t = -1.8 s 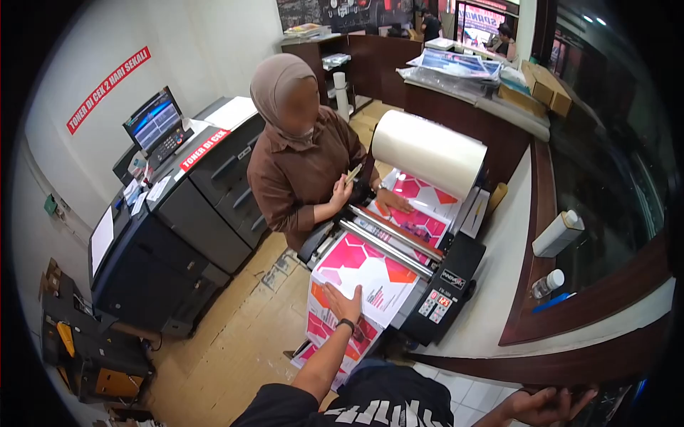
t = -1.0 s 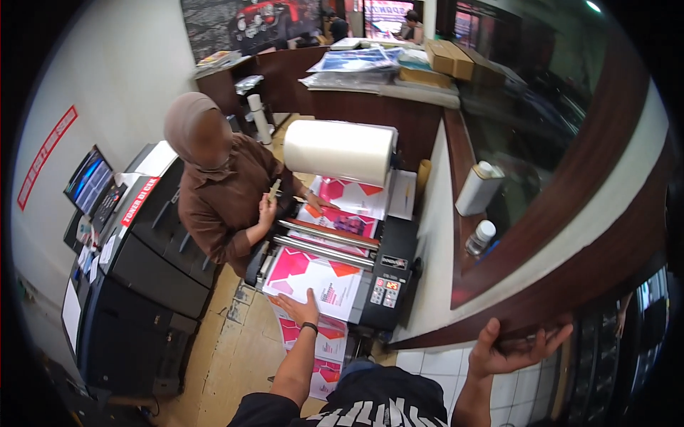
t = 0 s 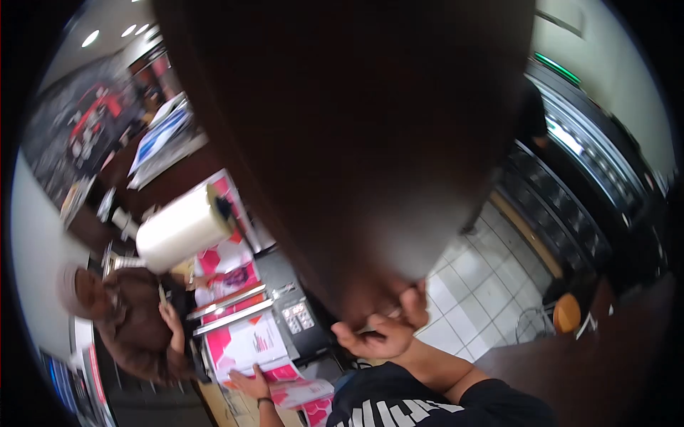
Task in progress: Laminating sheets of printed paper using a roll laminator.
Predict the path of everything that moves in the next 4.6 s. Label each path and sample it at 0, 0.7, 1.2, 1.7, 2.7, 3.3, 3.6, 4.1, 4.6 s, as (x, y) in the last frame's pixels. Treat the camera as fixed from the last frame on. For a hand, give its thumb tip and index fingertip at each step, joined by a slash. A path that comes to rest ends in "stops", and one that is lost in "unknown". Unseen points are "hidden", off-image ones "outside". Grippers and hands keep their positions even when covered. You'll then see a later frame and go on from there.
long strip of pink printed sheets: (250, 346) (235, 349) (247, 338) (247, 338) hidden (246, 340) (247, 341) (249, 344) (251, 347)
left hand: (255, 365)/(229, 369) (245, 365)/(225, 374) (255, 355)/(234, 360) (253, 351)/(232, 356) unknown
right hand: (335, 327)/(366, 319) (306, 333)/(335, 322) (329, 323)/(428, 259) (330, 321)/(425, 256) (330, 323)/(425, 258) (329, 323)/(424, 259) (328, 323)/(421, 260) (329, 322)/(423, 259) (339, 317)/(436, 251)

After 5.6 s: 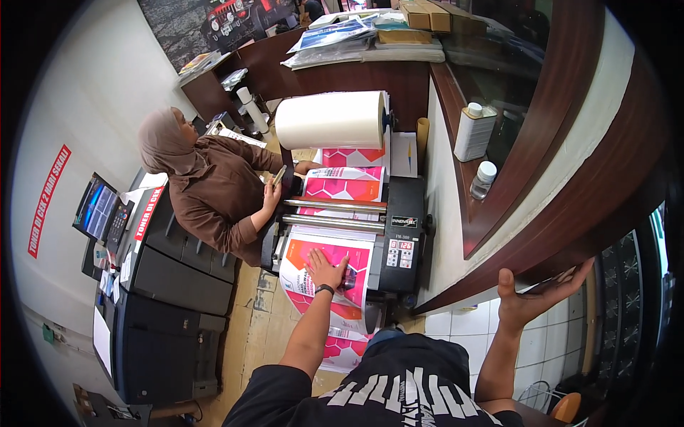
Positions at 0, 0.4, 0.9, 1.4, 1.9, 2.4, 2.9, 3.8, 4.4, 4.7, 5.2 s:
right hand: (501, 269)/(588, 260) (501, 275)/(588, 266) (504, 275)/(590, 269) (505, 279)/(588, 271) (512, 278)/(591, 271) (515, 272)/(590, 267) (511, 269)/(589, 260) stops

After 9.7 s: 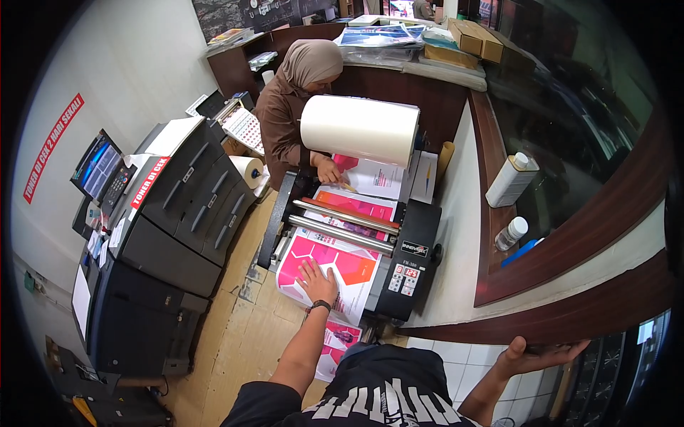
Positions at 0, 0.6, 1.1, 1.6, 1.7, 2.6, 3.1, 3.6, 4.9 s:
right hand: (519, 339)/(585, 338) (527, 339)/(589, 338) (533, 340)/(592, 320) (538, 341)/(593, 323) (535, 340)/(592, 325) (563, 389)/(594, 355) (572, 373)/(591, 350) (357, 292)/(385, 280) (347, 302)/(365, 286)

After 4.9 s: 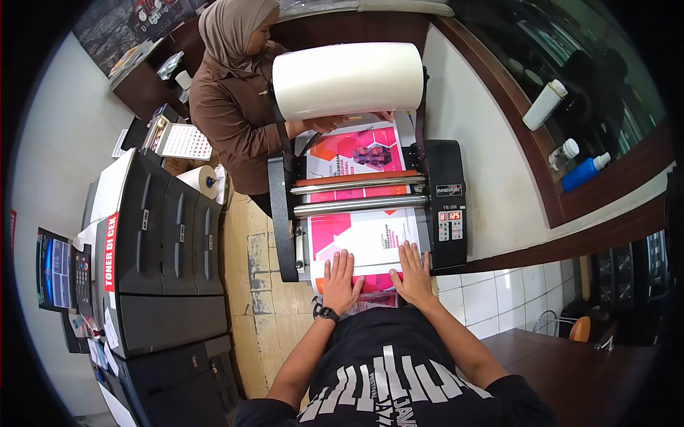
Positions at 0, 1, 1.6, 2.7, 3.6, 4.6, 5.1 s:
left hand: (362, 278)/(349, 254) (365, 276)/(354, 259) (363, 255)/(354, 253) (358, 245)/(352, 243) (365, 258)/(349, 238) (365, 247)/(349, 228) (366, 248)/(348, 229)
right hand: (392, 272)/(402, 247) (401, 260)/(405, 260) (392, 250)/(398, 251) (390, 238)/(395, 240) (384, 262)/(393, 240) (381, 258)/(385, 238) (377, 259)/(378, 240)

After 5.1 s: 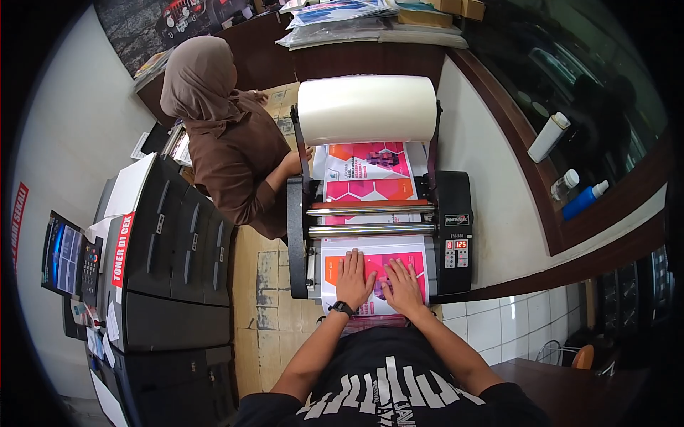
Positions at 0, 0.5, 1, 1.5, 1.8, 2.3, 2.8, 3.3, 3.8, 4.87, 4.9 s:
right hand: (384, 283)/(387, 265) (385, 280)/(389, 262) (390, 274)/(393, 256) (394, 268)/(396, 251) (383, 268)/(386, 252) (399, 278)/(403, 262) (402, 285)/(407, 269) (400, 281)/(407, 264) (399, 266)/(418, 248) (399, 280)/(419, 260) (399, 279)/(420, 259)

